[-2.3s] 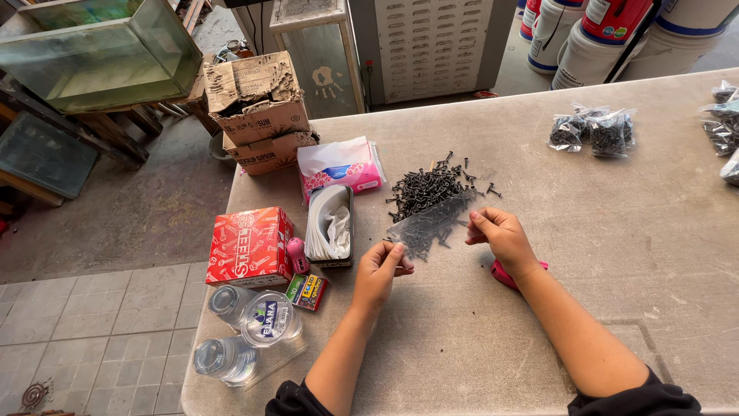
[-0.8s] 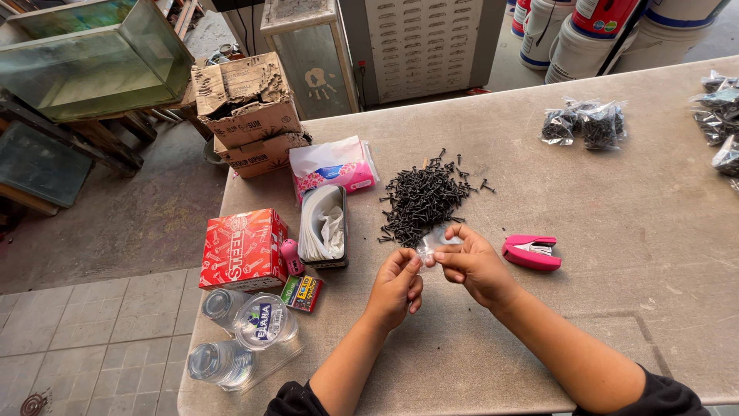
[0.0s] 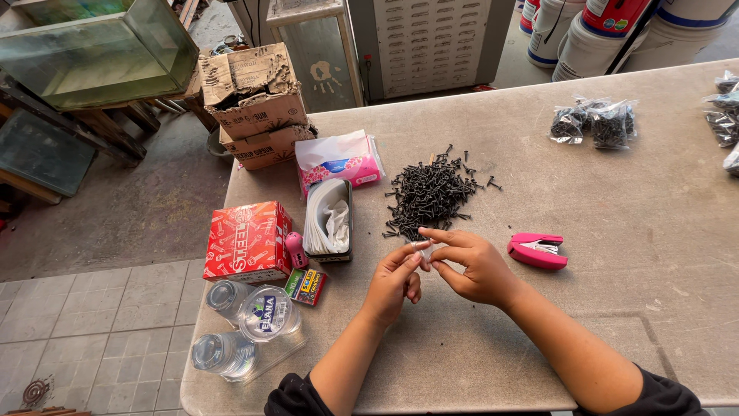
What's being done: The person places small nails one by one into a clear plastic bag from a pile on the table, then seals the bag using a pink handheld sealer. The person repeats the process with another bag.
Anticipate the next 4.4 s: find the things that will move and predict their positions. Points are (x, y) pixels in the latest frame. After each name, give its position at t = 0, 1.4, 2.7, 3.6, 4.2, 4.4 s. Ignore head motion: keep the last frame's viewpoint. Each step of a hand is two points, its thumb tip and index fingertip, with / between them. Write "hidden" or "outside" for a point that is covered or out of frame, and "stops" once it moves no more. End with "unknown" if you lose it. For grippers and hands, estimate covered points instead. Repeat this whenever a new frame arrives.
left hand: (419, 254)/(428, 243) (417, 247)/(400, 234) (397, 241)/(394, 248) (400, 246)/(401, 245) (388, 245)/(398, 247) (381, 242)/(388, 243)
right hand: (433, 260)/(430, 263) (428, 257)/(421, 259) (457, 268)/(448, 242) (431, 277)/(439, 266) (433, 269)/(437, 250) (436, 271)/(436, 243)

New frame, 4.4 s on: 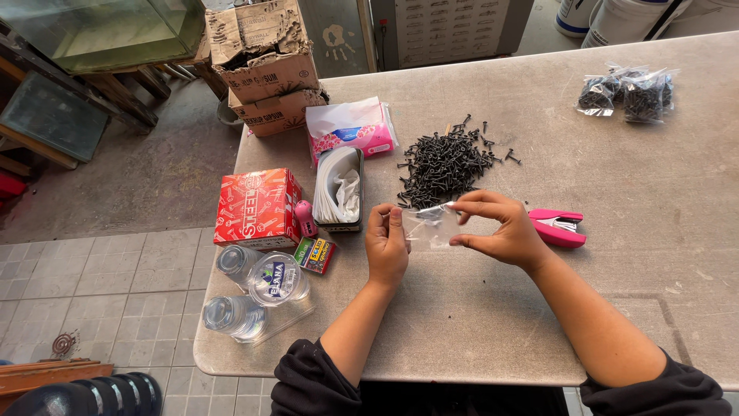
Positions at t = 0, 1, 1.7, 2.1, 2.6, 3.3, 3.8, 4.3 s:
small clear plastic bag: (431, 226) (474, 260) (445, 246) (450, 239) (447, 235) (446, 236) stops
small black screw: hidden hidden (474, 217) (470, 224) (448, 237) hidden hidden hidden
small black screw: hidden hidden hidden hidden hidden (469, 207) (445, 232) hidden
left hand: (393, 211)/(401, 212) (460, 269)/(466, 267) (434, 248)/(441, 247) (436, 251)/(448, 246) (435, 249)/(445, 245) (432, 245)/(444, 242) (435, 246)/(448, 241) (438, 248)/(445, 250)
right hand: (449, 241)/(451, 213) (479, 277)/(458, 256) (461, 214)/(461, 212) (475, 223)/(473, 219) (491, 203)/(487, 194) (475, 213)/(484, 207) (457, 222)/(452, 222) (467, 255)/(466, 250)

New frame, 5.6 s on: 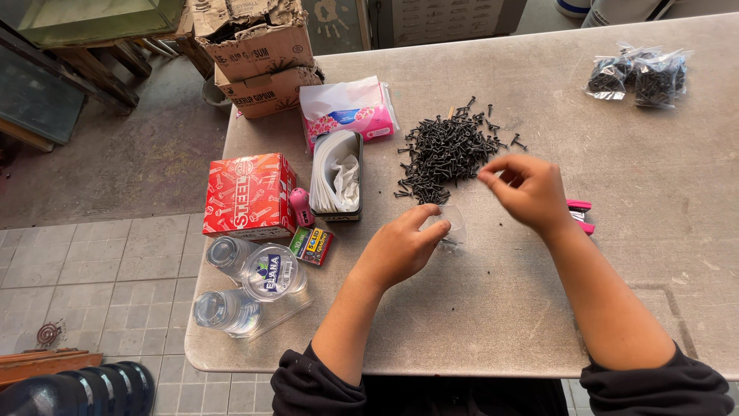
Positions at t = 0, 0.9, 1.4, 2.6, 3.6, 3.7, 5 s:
small black screw: hidden hidden (480, 208) (480, 208) (447, 217) hidden hidden
small black screw: hidden hidden hidden hidden (466, 197) (464, 193) (447, 208)
right hand: (482, 175)/(483, 171) (484, 174)/(479, 161) (482, 184)/(478, 178) (488, 179)/(478, 169) (473, 199)/(469, 192) (482, 191)/(476, 183) (454, 207)/(453, 202)

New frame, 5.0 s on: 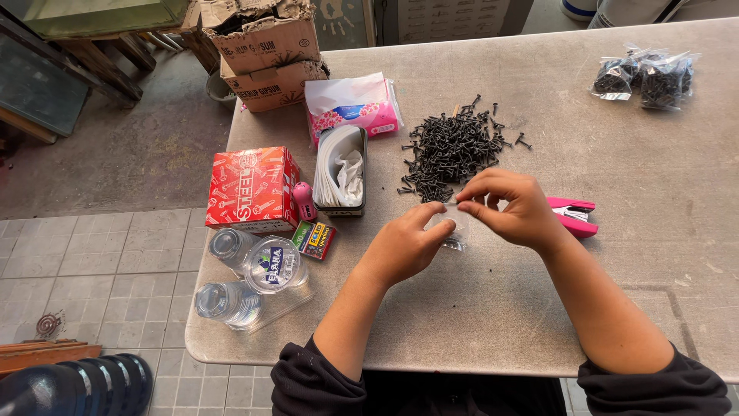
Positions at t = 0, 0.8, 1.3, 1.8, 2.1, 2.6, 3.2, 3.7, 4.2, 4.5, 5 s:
small black screw: hidden hidden hidden (478, 198) (465, 205) hidden hidden hidden hidden hidden hidden
small black screw: hidden hidden hidden hidden hidden (473, 193) (473, 193) (471, 194) (467, 207) hidden hidden
right hand: (459, 204)/(458, 199) (473, 200)/(476, 195) (487, 175)/(483, 159) (488, 200)/(492, 195) (471, 209)/(467, 201) (500, 189)/(499, 184) (492, 176)/(487, 167) (480, 196)/(478, 190) (473, 212)/(470, 206) (457, 212)/(456, 206) (461, 204)/(460, 190)

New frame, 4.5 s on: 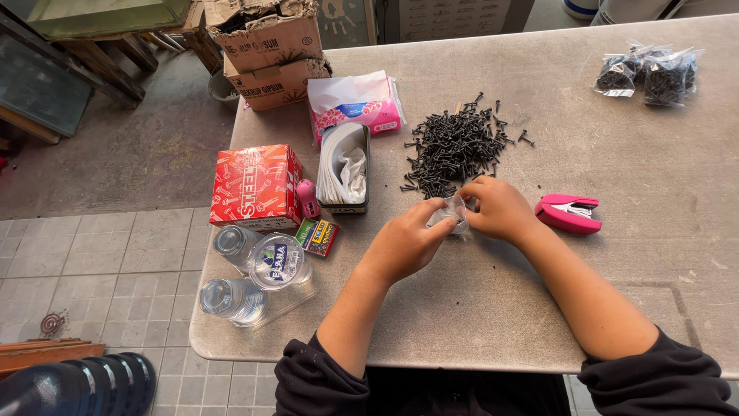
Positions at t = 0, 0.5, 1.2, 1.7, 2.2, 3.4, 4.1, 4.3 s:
right hand: (460, 209)/(460, 203) (465, 201)/(464, 186) (491, 196)/(486, 185) (498, 175)/(499, 165) (492, 178)/(494, 177) (507, 176)/(497, 164) (493, 185)/(491, 184) (495, 187)/(482, 178)

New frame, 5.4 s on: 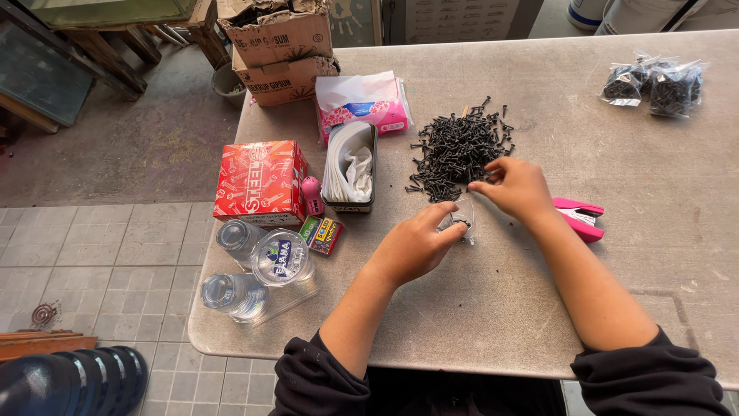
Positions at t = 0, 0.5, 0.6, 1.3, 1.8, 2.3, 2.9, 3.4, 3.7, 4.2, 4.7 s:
small black screw: hidden hidden hidden (492, 176) (473, 192) hidden hidden hidden hidden hidden hidden
small black screw: hidden hidden hidden hidden hidden hidden (492, 183) (487, 193) (472, 201) hidden hidden
right hand: (473, 185)/(488, 172) (489, 189)/(485, 177) (479, 195)/(480, 180) (496, 180)/(493, 158) (477, 201)/(478, 168) (492, 179)/(495, 162) (497, 187)/(491, 171) (492, 196)/(488, 189) (491, 192)/(487, 188) (487, 188)/(483, 182) (478, 196)/(469, 189)

